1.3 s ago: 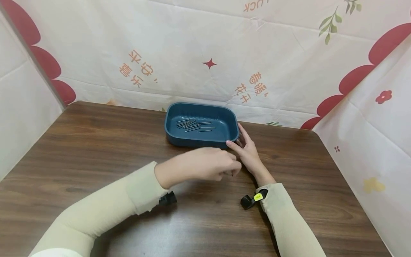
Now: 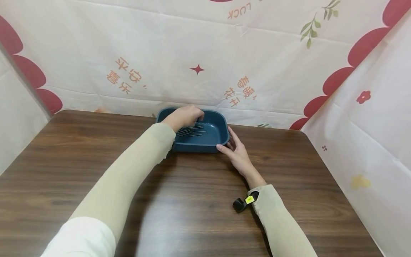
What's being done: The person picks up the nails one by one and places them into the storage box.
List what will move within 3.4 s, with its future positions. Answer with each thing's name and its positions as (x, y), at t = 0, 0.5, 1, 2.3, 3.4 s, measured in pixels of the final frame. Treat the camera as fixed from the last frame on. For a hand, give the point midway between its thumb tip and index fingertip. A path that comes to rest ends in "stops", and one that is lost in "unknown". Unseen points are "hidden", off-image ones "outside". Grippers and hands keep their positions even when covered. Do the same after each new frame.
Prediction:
left hand: (205, 122) (205, 123) (204, 125) (176, 126) (148, 135)
right hand: (230, 135) (230, 135) (230, 135) (231, 135) (250, 140)

